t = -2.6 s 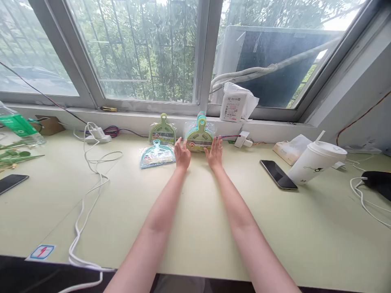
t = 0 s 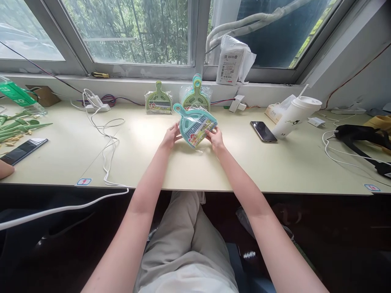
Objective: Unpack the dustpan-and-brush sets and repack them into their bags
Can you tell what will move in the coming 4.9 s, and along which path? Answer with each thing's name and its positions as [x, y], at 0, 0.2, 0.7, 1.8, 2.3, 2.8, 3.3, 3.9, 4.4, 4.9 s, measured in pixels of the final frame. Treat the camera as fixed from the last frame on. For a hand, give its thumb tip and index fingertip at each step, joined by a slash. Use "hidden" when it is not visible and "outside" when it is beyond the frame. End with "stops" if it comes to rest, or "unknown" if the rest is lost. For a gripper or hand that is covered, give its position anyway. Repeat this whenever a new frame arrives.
teal dustpan: [195, 126] [193, 129] [190, 130] [198, 130] [199, 127] [182, 127] [194, 136] [194, 141] [188, 135] [189, 139]
teal hand brush: [195, 125] [193, 128] [190, 129] [198, 128] [199, 126] [182, 128] [196, 137] [200, 136] [224, 142] [224, 143]
colorful label card: [202, 133] [200, 135] [198, 135] [207, 131] [207, 130] [206, 130] [249, 134] stops
clear plastic bag of the teal set: [197, 128] [194, 131] [188, 129] [156, 113] [135, 133] [139, 132] stops
left hand: [178, 121]/[182, 121] [175, 121]/[179, 122] [168, 120]/[171, 122] [150, 130]/[147, 126] [154, 126]/[141, 117] [170, 122]/[175, 126] [186, 126]/[189, 131] [189, 126]/[194, 127] [175, 129]/[177, 131] [175, 132]/[175, 135]
right hand: [205, 130]/[209, 125] [203, 130]/[207, 126] [201, 129]/[204, 126] [211, 129]/[215, 125] [212, 128]/[216, 125] [212, 129]/[209, 132] [212, 126]/[207, 127] [211, 126]/[206, 127] [227, 131]/[225, 133] [219, 135]/[222, 135]

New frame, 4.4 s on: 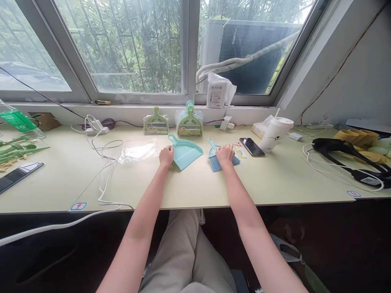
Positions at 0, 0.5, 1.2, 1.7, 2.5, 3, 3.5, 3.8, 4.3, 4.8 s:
teal dustpan: [185, 153] [186, 156] [197, 163] [195, 161] [204, 159] [205, 159] [205, 160] [205, 159] [203, 162] [201, 158]
teal hand brush: [219, 158] [219, 159] [207, 169] [207, 168] [205, 160] [205, 158] [206, 159] [205, 158] [204, 160] [200, 159]
left hand: [173, 148]/[175, 150] [173, 151]/[173, 153] [189, 155]/[186, 161] [184, 155]/[182, 162] [183, 154]/[186, 146] [186, 158]/[189, 153] [188, 160]/[194, 158] [188, 160]/[192, 162] [185, 154]/[190, 155] [198, 155]/[198, 151]
right hand: [221, 147]/[219, 149] [214, 152]/[216, 152] [199, 155]/[201, 155] [202, 164]/[201, 161] [202, 156]/[198, 151] [200, 158]/[194, 152] [199, 159]/[195, 147] [199, 160]/[197, 142] [195, 156]/[195, 141] [200, 148]/[200, 142]

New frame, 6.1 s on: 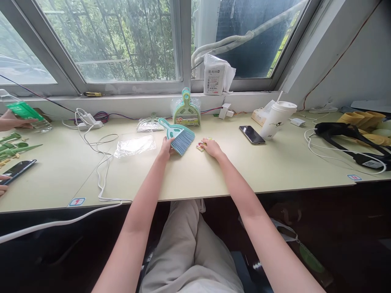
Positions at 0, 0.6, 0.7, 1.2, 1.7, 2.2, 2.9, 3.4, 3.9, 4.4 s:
teal dustpan: [179, 138] [184, 137] [184, 136] [186, 136] [185, 136] [190, 135] [190, 137] [190, 139] [188, 144] [185, 144]
teal hand brush: [180, 138] [184, 136] [184, 135] [185, 135] [185, 134] [190, 134] [189, 136] [189, 138] [187, 142] [185, 143]
colorful label card: [201, 146] [191, 139] [190, 138] [192, 139] [191, 140] [196, 138] [196, 140] [196, 141] [194, 144] [191, 145]
clear plastic bag of the teal set: [135, 146] [135, 146] [135, 146] [135, 146] [135, 146] [136, 147] [158, 139] stops
left hand: [175, 138]/[172, 136] [185, 138]/[182, 138] [185, 140]/[181, 137] [185, 143]/[181, 135] [183, 141]/[181, 135] [161, 145]/[159, 139] [154, 136]/[156, 132] [166, 148]/[167, 140] [163, 146]/[165, 142] [162, 142]/[166, 138]
right hand: [201, 145]/[200, 143] [184, 145]/[185, 134] [185, 144]/[186, 134] [193, 137]/[201, 129] [192, 142]/[194, 137] [197, 140]/[200, 135] [197, 141]/[199, 135] [198, 143]/[198, 137] [198, 145]/[197, 140] [195, 145]/[194, 140]

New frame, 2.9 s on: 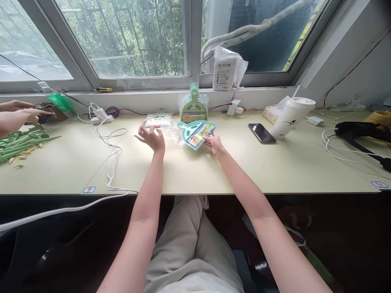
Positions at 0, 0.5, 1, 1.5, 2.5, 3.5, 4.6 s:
teal dustpan: [195, 133] [196, 135] [194, 140] [190, 140] [191, 129] [197, 126] [200, 122]
teal hand brush: [195, 132] [195, 135] [193, 138] [190, 139] [191, 128] [197, 126] [200, 121]
colorful label card: [202, 136] [202, 137] [200, 141] [197, 141] [197, 134] [203, 134] [206, 129]
clear plastic bag of the teal set: [164, 134] [163, 138] [161, 138] [163, 137] [179, 120] [194, 122] [196, 120]
left hand: [161, 131]/[162, 127] [171, 143]/[173, 136] [169, 141]/[171, 137] [168, 137]/[172, 133] [176, 125]/[171, 122] [193, 132]/[191, 128] [200, 135]/[201, 131]

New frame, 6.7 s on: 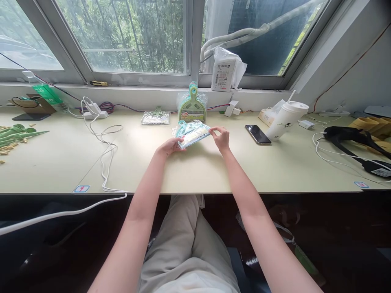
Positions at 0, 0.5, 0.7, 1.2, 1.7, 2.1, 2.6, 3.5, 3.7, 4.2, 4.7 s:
teal dustpan: [193, 133] [194, 132] [193, 133] [191, 130] [191, 130] [193, 131] [192, 129] [192, 111] stops
teal hand brush: [193, 132] [194, 132] [193, 132] [191, 130] [191, 128] [193, 130] [192, 128] [192, 111] stops
colorful label card: [196, 137] [196, 140] [195, 141] [193, 134] [193, 136] [195, 140] [192, 138] [192, 121] stops
clear plastic bag of the teal set: [194, 133] [194, 134] [194, 134] [191, 131] [191, 131] [193, 133] [192, 131] [192, 112] stops
left hand: [185, 141]/[186, 139] [187, 144]/[186, 143] [187, 143]/[186, 142] [182, 127]/[190, 130] [184, 136]/[187, 131] [186, 143]/[191, 137] [184, 137]/[181, 133] [181, 119]/[177, 110] [181, 118]/[175, 108] [176, 115]/[169, 107] [166, 129]/[167, 129]
right hand: [209, 130]/[209, 131] [209, 131]/[209, 133] [208, 134]/[207, 135] [205, 132]/[208, 136] [204, 133]/[206, 135] [203, 134]/[204, 130] [203, 137]/[206, 134] [201, 120]/[207, 113] [199, 119]/[205, 111] [199, 117]/[208, 110] [206, 115]/[212, 105]

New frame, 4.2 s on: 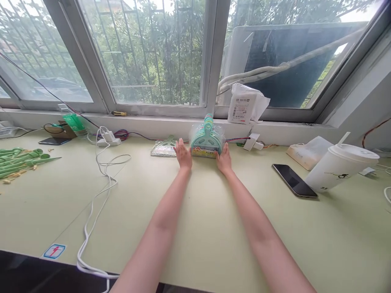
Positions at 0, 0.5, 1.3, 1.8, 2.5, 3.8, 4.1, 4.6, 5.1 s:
teal dustpan: [206, 141] [206, 144] [211, 151] [206, 143] [210, 148] stops
teal hand brush: [206, 140] [206, 144] [211, 151] [206, 142] [210, 147] stops
colorful label card: [205, 151] [205, 154] [212, 162] [205, 154] [204, 159] [204, 159] [204, 159] [204, 159] hidden
clear plastic bag of the teal set: [206, 142] [206, 144] [211, 152] [206, 144] [210, 150] stops
green dustpan-and-brush set: [164, 149] [169, 156] [173, 198] [175, 193] [193, 188] [215, 176] [223, 182] [234, 178] [224, 181]
clear plastic bag of the green set: [164, 149] [169, 156] [173, 196] [176, 191] [193, 187] [213, 174] [220, 179] [158, 155] [157, 175]
left hand: [190, 148]/[182, 139] [177, 163]/[178, 162] [180, 209]/[183, 209] [181, 197]/[184, 194] [180, 183]/[176, 182] [206, 178]/[208, 172] [204, 174]/[206, 178] [151, 172]/[143, 168] [212, 179]/[212, 177]
right hand: [215, 151]/[226, 143] [224, 151]/[232, 141] [211, 170]/[204, 163] [208, 163]/[200, 154] [210, 175]/[209, 176] [226, 180]/[228, 177] [231, 181]/[237, 174] [242, 177]/[247, 174] [235, 178]/[238, 175]

